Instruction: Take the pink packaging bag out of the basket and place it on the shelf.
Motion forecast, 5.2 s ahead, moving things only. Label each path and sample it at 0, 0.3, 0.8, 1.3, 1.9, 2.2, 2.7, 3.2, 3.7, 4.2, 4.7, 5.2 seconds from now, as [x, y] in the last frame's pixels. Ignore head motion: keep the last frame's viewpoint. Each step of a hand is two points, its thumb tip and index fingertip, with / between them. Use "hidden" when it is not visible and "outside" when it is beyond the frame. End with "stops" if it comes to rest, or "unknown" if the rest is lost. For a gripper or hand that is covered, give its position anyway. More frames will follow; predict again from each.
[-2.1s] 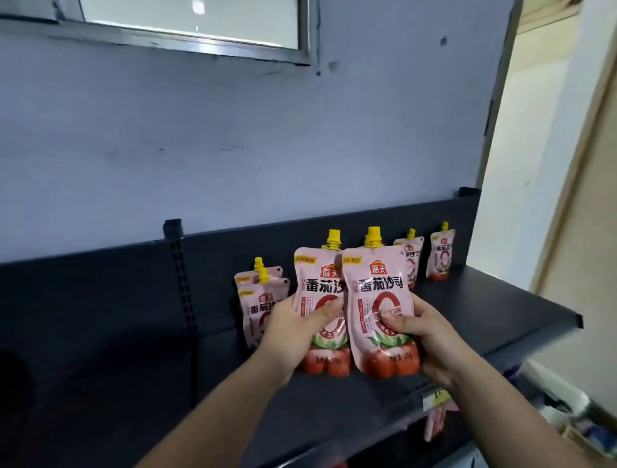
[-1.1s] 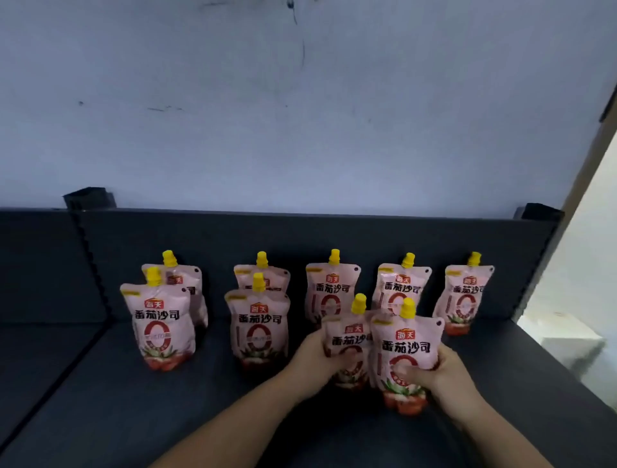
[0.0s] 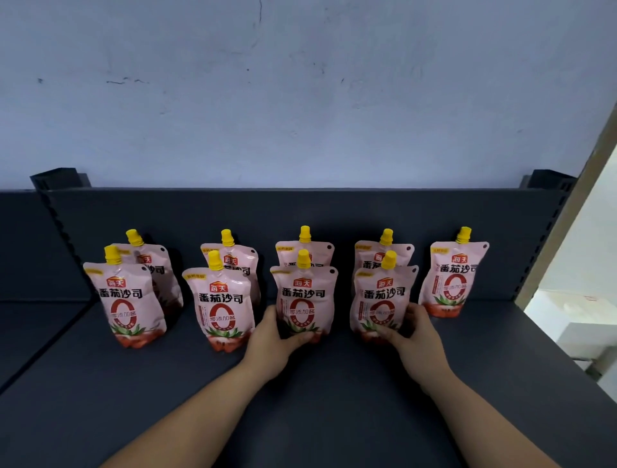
left hand: [311, 335]/[290, 310] [310, 333]/[290, 313] [312, 334]/[291, 312] [310, 336]/[290, 309] [308, 338]/[288, 306] [286, 354]/[271, 315] [36, 412]/[36, 381] outside unknown
right hand: [378, 330]/[394, 306] [382, 329]/[395, 306] [391, 334]/[399, 311] [391, 333]/[398, 311] [392, 336]/[400, 310] [414, 352]/[416, 342] [119, 388]/[143, 348] outside outside outside outside outside

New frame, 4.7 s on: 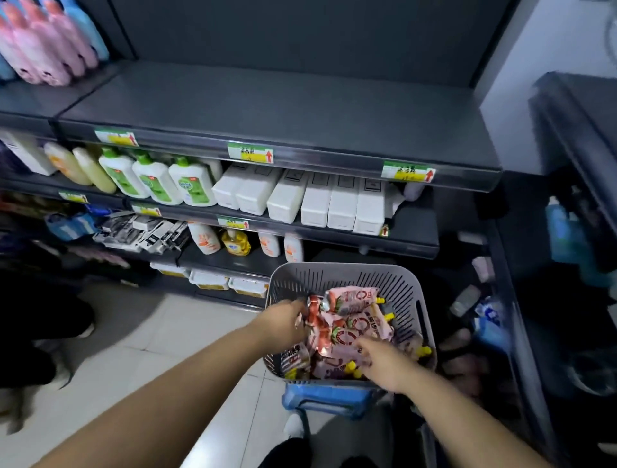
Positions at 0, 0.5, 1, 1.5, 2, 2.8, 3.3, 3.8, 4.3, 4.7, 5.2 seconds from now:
pink ketchup pouch: [334, 366] [334, 366] [333, 353] [321, 277] [361, 250] [325, 240] [327, 244] [333, 270] [290, 283] [291, 280] [296, 270]
pink ketchup pouch: [337, 340] [337, 340] [337, 340] [337, 340] [337, 340] [337, 340] [337, 340] [337, 340] [337, 340] [348, 337] [357, 296]
left hand: [308, 330]/[305, 309] [326, 335]/[324, 322] [318, 336]/[327, 321] [328, 280]/[328, 279] [359, 248]/[348, 245] [349, 240]/[345, 253] [344, 262]/[342, 261] [348, 268]/[346, 269] [304, 273]/[296, 272] [308, 270]/[296, 270] [309, 263]/[301, 263]
right hand: [360, 365]/[352, 344] [347, 370]/[342, 367] [347, 344]/[341, 340] [341, 262]/[343, 246] [372, 210]/[354, 223] [333, 271]/[339, 230] [348, 278]/[351, 245] [344, 287]/[341, 270] [376, 344]/[381, 349] [364, 357]/[368, 362] [368, 273]/[366, 282]

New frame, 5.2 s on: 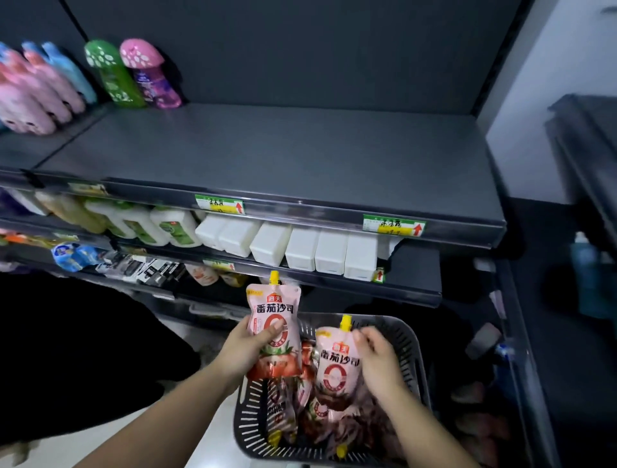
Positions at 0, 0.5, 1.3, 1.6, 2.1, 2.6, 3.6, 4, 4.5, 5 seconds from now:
pink ketchup pouch: [274, 329] [287, 280] [231, 274] [224, 265] [229, 244] [236, 261] [261, 237] [241, 239] [299, 348] hidden
pink ketchup pouch: [337, 367] [318, 311] [267, 281] [257, 265] [281, 250] [272, 238] [351, 227] [297, 250] outside hidden
left hand: [282, 328]/[278, 322] [303, 283]/[327, 295] [281, 273]/[283, 260] [271, 253]/[271, 239] [283, 238]/[281, 227] [269, 217]/[288, 229] [276, 227]/[277, 217] [252, 231]/[269, 215] [311, 382]/[352, 323] unknown
right hand: [353, 334]/[350, 346] [353, 236]/[345, 253] [268, 281]/[281, 265] [271, 296]/[277, 297] [291, 313]/[304, 309] [280, 302]/[310, 221] [349, 208]/[336, 199] [313, 229]/[319, 207] [414, 459]/[438, 394] unknown

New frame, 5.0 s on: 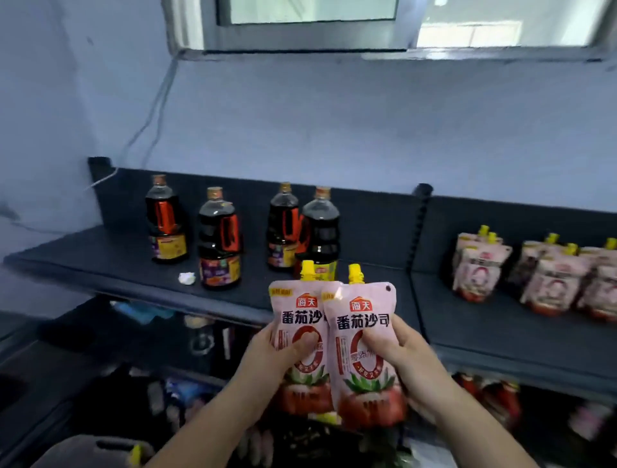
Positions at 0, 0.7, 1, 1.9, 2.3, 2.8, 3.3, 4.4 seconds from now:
pink ketchup pouch: [302, 345] outside outside outside outside outside outside outside
pink ketchup pouch: [363, 352] outside outside outside outside outside outside outside
left hand: [319, 339]/[314, 321] outside outside outside outside outside outside outside
right hand: [358, 334]/[353, 319] outside outside outside outside outside outside outside

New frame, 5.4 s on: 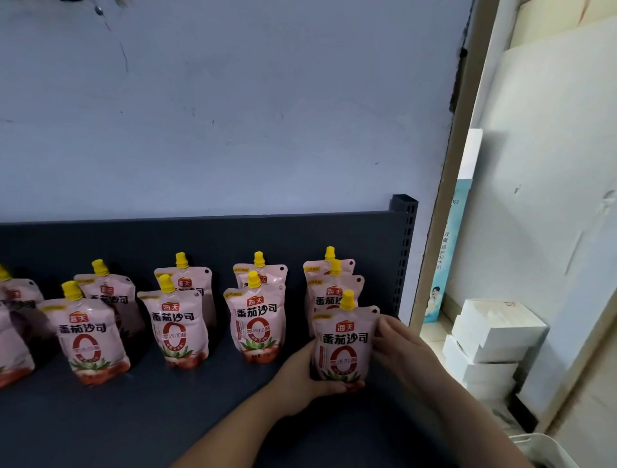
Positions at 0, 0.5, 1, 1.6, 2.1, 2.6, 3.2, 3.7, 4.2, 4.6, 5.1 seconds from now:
left hand: [344, 390]/[340, 345] [343, 383]/[336, 343] [339, 382]/[327, 344] [298, 388]/[295, 349] [80, 424]/[85, 377] outside unknown
right hand: [373, 323]/[361, 318] [353, 382]/[351, 355] [353, 384]/[352, 359] [377, 393]/[380, 378] [179, 379]/[194, 360] outside unknown

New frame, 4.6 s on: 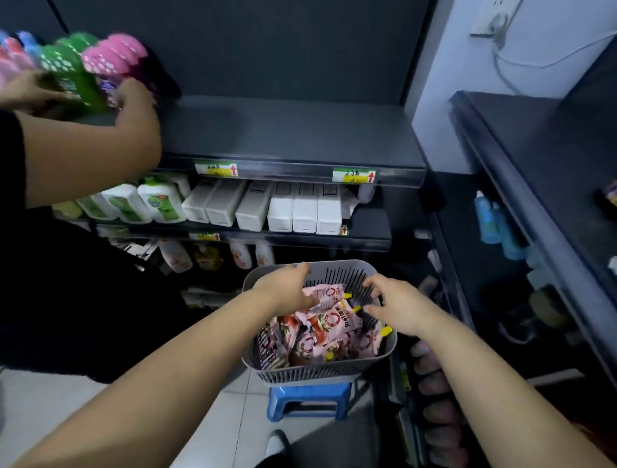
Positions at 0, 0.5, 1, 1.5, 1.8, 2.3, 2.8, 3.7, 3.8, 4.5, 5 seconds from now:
pink ketchup pouch: [333, 323] [333, 323] [334, 318] [327, 311] [316, 301] [302, 299] [300, 298] [289, 313] [290, 312] [297, 286] [303, 254]
pink ketchup pouch: hidden hidden hidden [346, 302] [346, 302] [346, 302] [346, 302] [337, 311] [339, 309] [336, 280] [361, 254]
left hand: [319, 298]/[307, 267] [317, 305]/[304, 290] [311, 306]/[303, 293] [326, 313]/[319, 313] [324, 290]/[323, 302] [319, 297]/[314, 309] [306, 289]/[310, 295] [291, 291]/[291, 297] [293, 289]/[292, 298] [311, 276]/[303, 275] [307, 248]/[311, 240]
right hand: [363, 307]/[363, 285] [348, 318]/[347, 317] [335, 330]/[333, 329] [323, 322]/[319, 322] [317, 302]/[312, 297] [312, 309]/[312, 276] [301, 323]/[306, 308] [320, 318]/[329, 335] [322, 317]/[329, 326] [328, 287]/[321, 285] [357, 251]/[358, 243]

